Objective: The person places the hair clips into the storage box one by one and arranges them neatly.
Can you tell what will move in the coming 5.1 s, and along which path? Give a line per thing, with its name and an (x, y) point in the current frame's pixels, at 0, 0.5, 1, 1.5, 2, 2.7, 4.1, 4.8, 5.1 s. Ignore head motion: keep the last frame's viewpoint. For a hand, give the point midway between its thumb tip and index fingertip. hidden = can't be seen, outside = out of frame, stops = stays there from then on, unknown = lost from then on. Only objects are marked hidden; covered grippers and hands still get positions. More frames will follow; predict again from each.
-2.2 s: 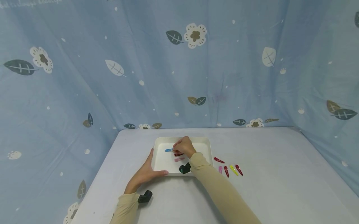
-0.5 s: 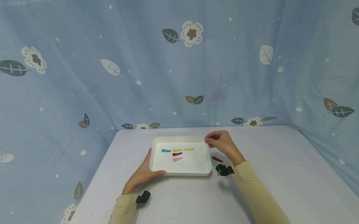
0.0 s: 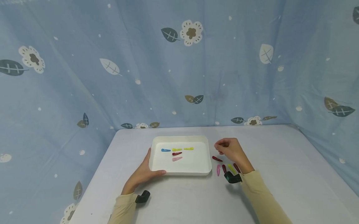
red hair clip: (217, 159) (217, 159) (217, 159) (217, 159) (217, 159) (217, 157) (213, 149) (202, 144) (198, 142)
right hand: (215, 147) (219, 153) (221, 159) (221, 163) (221, 164) (221, 159) (216, 152) (206, 145) (201, 144)

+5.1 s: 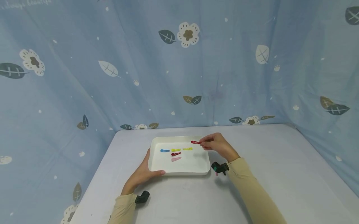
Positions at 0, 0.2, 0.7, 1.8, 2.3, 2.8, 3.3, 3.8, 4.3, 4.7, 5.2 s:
red hair clip: (196, 142) (193, 142) (189, 143) (187, 150) stops
right hand: (200, 144) (197, 144) (192, 145) (190, 152) (190, 154) (190, 153) (190, 153) (190, 153) (193, 144) (203, 140) (220, 144)

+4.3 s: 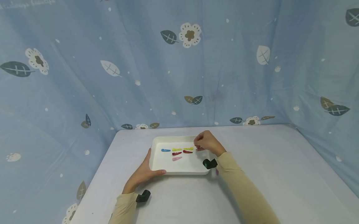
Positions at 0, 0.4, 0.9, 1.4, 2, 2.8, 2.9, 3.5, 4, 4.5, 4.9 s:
yellow hair clip: hidden hidden (230, 167) (230, 167) (230, 167) (230, 167) (229, 167) (229, 168) (228, 165) (223, 161) (217, 155)
right hand: (193, 144) (204, 140) (221, 144) (229, 155) (231, 166) (234, 173) (234, 173) (234, 172) (233, 169) (227, 163) (221, 157)

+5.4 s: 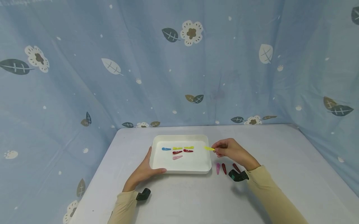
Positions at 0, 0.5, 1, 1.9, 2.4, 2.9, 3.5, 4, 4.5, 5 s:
yellow hair clip: (210, 149) (200, 146) (193, 144) (188, 149) (188, 151) (188, 154) stops
right hand: (213, 150) (204, 147) (196, 145) (192, 150) (191, 152) (191, 154) stops

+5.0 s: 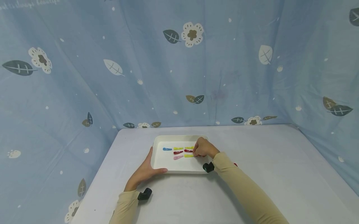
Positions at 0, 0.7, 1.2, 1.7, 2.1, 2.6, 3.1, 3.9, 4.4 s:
right hand: (193, 156) (199, 146) (217, 144) (233, 150) (237, 157) (239, 169) (240, 172) (240, 172) (238, 168)

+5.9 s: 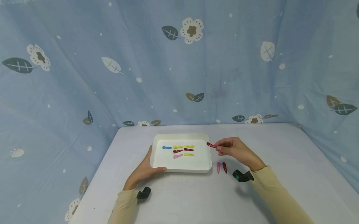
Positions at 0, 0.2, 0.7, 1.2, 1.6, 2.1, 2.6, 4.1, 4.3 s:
red hair clip: (211, 146) (206, 142) (192, 140) (181, 139) (175, 139) (170, 142) (167, 147) (165, 152) (165, 152)
right hand: (215, 148) (210, 146) (195, 143) (184, 142) (178, 142) (172, 144) (170, 149) (167, 153) (167, 153)

